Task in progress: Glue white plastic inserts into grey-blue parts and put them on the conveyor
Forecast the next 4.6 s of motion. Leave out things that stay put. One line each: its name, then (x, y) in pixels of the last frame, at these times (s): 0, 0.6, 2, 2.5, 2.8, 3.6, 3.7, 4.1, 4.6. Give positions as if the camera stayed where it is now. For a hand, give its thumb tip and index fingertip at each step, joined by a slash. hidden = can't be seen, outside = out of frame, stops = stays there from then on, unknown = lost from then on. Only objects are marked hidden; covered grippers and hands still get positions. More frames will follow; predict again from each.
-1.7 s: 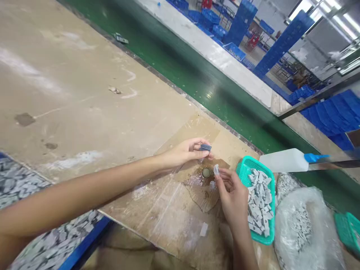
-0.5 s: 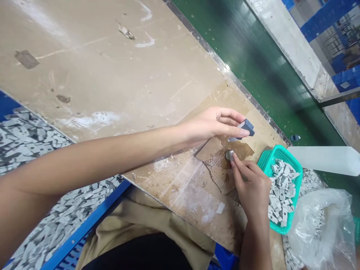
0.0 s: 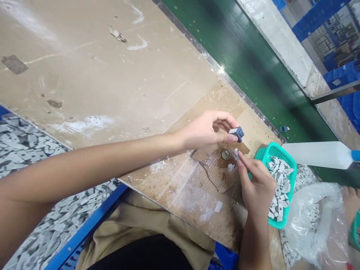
grey-blue plastic part: (237, 133) (230, 135) (229, 152) (229, 159) (227, 159) (212, 111) (209, 103) (206, 97) (211, 42)
small white plastic insert: (236, 154) (239, 154) (245, 159) (240, 160) (236, 157) (237, 103) (235, 90) (231, 82) hidden
left hand: (239, 141)/(237, 132) (233, 140)/(232, 134) (233, 159)/(235, 155) (232, 164)/(235, 161) (232, 164)/(234, 164) (239, 107)/(240, 100) (237, 95)/(236, 91) (231, 90)/(229, 88) (226, 39)/(222, 33)
right hand: (240, 163)/(237, 153) (244, 165)/(239, 154) (251, 171)/(253, 161) (248, 171)/(249, 162) (241, 172)/(243, 161) (289, 178)/(287, 165) (286, 177)/(284, 165) (277, 175)/(270, 164) (255, 174)/(252, 167)

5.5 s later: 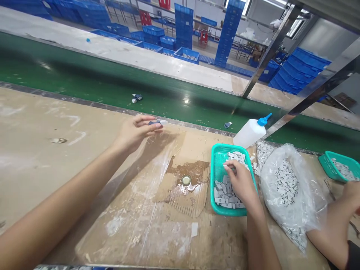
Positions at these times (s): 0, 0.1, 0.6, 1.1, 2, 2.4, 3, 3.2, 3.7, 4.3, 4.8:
grey-blue plastic part: (156, 122) (159, 136) (158, 165) (143, 165) (141, 169) (142, 171) (150, 169) (151, 170) (155, 182) (155, 185) (157, 185)
small white plastic insert: (226, 167) (227, 165) (212, 169) (185, 180) (185, 179) (183, 180) (183, 179) (183, 178) (180, 180) (177, 181) (171, 181)
left hand: (164, 125)/(157, 120) (164, 137)/(159, 133) (164, 159)/(171, 154) (164, 165)/(171, 151) (166, 168)/(169, 158) (166, 169)/(170, 160) (171, 169)/(172, 161) (172, 173)/(170, 166) (176, 184)/(176, 180) (177, 190)/(179, 181) (174, 189)/(174, 182)
right hand: (227, 166)/(223, 166) (228, 163)/(226, 163) (209, 170)/(209, 164) (189, 184)/(186, 180) (189, 183)/(185, 180) (188, 185)/(183, 184) (189, 183)/(184, 180) (190, 182)/(184, 180) (191, 184)/(176, 179) (190, 186)/(173, 181) (183, 188)/(161, 183)

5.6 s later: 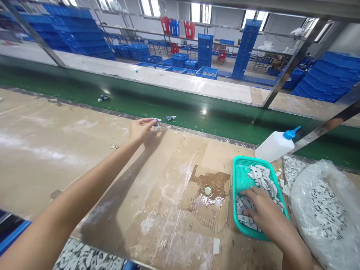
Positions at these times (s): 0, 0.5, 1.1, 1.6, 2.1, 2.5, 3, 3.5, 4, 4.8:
grey-blue plastic part: (155, 122) (164, 111) (114, 103) stops
grey-blue plastic part: (171, 118) (169, 116) (191, 141) (193, 172) (188, 170) (193, 172) (191, 176) (191, 176) (196, 192) (190, 190)
small white plastic insert: hidden (246, 184) (249, 180) (211, 187) (207, 189) (206, 189) (206, 189) (206, 189) (210, 187) (202, 190)
left hand: (156, 121)/(153, 121) (169, 116)/(162, 113) (187, 144)/(190, 133) (202, 178)/(202, 167) (194, 172)/(197, 166) (197, 174)/(199, 168) (198, 179)/(199, 173) (200, 179)/(202, 174) (204, 204)/(204, 194) (203, 201)/(204, 191)
right hand: (248, 208)/(238, 195) (248, 187)/(243, 183) (248, 178)/(242, 177) (213, 190)/(209, 187) (211, 195)/(208, 195) (210, 195)/(206, 194) (212, 196)/(206, 193) (212, 195)/(206, 190) (217, 193)/(210, 184) (212, 199)/(199, 189)

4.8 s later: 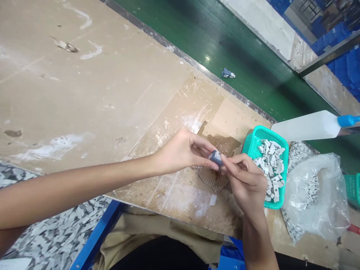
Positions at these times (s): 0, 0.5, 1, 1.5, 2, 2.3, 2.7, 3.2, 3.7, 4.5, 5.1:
grey-blue plastic part: (215, 158) (240, 166) (199, 40) hidden hidden hidden hidden hidden hidden hidden hidden
grey-blue plastic part: (228, 73) (228, 73) (228, 73) (228, 73) (228, 73) (228, 73) (228, 73) (175, 21) (200, 50) (203, 118) (209, 125)
small white plastic insert: hidden hidden hidden hidden hidden hidden (254, 161) (260, 157) (276, 153) (211, 153) (210, 152)
left hand: (219, 169)/(219, 157) (223, 172)/(219, 159) (195, 43)/(186, 35) (196, 92)/(178, 92) (211, 137)/(189, 139) (200, 153)/(178, 152) (195, 155)/(171, 154) (167, 27)/(164, 11) (186, 61)/(194, 50) (211, 127)/(210, 113) (213, 133)/(214, 123)
right hand: (227, 167)/(220, 156) (225, 164)/(211, 165) (265, 162)/(256, 154) (256, 167)/(251, 155) (251, 165)/(246, 161) (253, 164)/(247, 162) (257, 164)/(250, 158) (262, 159)/(258, 149) (278, 157)/(266, 148) (217, 160)/(209, 151) (217, 162)/(209, 151)

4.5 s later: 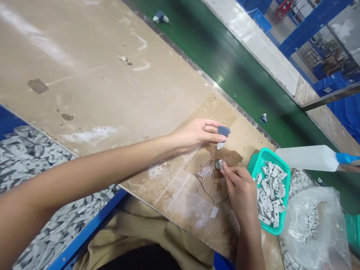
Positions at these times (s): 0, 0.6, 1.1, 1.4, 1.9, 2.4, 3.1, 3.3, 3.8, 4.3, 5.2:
grey-blue plastic part: (223, 133) (219, 139) (229, 157) (233, 162) (237, 163) (239, 162) (212, 80) (210, 65) outside stops
grey-blue plastic part: (264, 118) (264, 118) (264, 118) (264, 118) (264, 118) (264, 118) (264, 118) (264, 118) (217, 73) (214, 129) (232, 141)
small white plastic insert: (220, 164) (219, 163) (239, 165) (235, 167) (229, 165) (224, 157) hidden hidden hidden hidden hidden
small white plastic insert: hidden hidden hidden hidden hidden hidden hidden hidden hidden (256, 183) (219, 164)
left hand: (228, 142)/(227, 130) (229, 146)/(229, 139) (227, 171)/(229, 160) (228, 176)/(231, 166) (229, 175)/(230, 167) (226, 168)/(226, 162) (213, 85)/(210, 76) (211, 65)/(206, 63) (221, 79)/(219, 78) (224, 133)/(226, 127) (228, 144)/(230, 144)
right hand: (225, 172)/(219, 162) (225, 174)/(218, 162) (243, 174)/(240, 163) (239, 176)/(239, 165) (238, 177)/(233, 164) (231, 172)/(226, 156) (268, 183)/(264, 171) (255, 175)/(254, 173) (263, 178)/(256, 174) (261, 185)/(250, 176) (223, 171)/(220, 166)

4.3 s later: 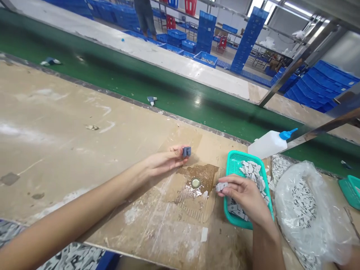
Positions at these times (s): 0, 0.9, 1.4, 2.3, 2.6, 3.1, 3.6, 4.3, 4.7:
grey-blue plastic part: (186, 152) (162, 166) (163, 169) (181, 184) (182, 182) (190, 133) (170, 117) (148, 101) (148, 101)
grey-blue plastic part: hidden (216, 127) (216, 127) (216, 127) (216, 127) (216, 127) (216, 127) (193, 131) (177, 161)
small white plastic insert: (221, 187) (194, 183) (192, 183) (195, 182) (190, 180) hidden hidden hidden hidden
small white plastic insert: hidden hidden hidden hidden hidden hidden (233, 181) (221, 178) (197, 182)
left hand: (187, 154)/(187, 149) (183, 164)/(189, 163) (187, 169)/(191, 167) (194, 191)/(195, 185) (192, 188)/(193, 183) (190, 137)/(187, 133) (194, 106)/(188, 102) (198, 131)/(198, 127) (185, 166)/(185, 162)
right hand: (221, 187)/(218, 183) (197, 188)/(195, 184) (197, 189)/(193, 183) (205, 189)/(192, 180) (200, 190)/(187, 179) (241, 180)/(234, 168) (235, 182)/(232, 182) (222, 183)/(218, 179) (200, 187)/(196, 184)

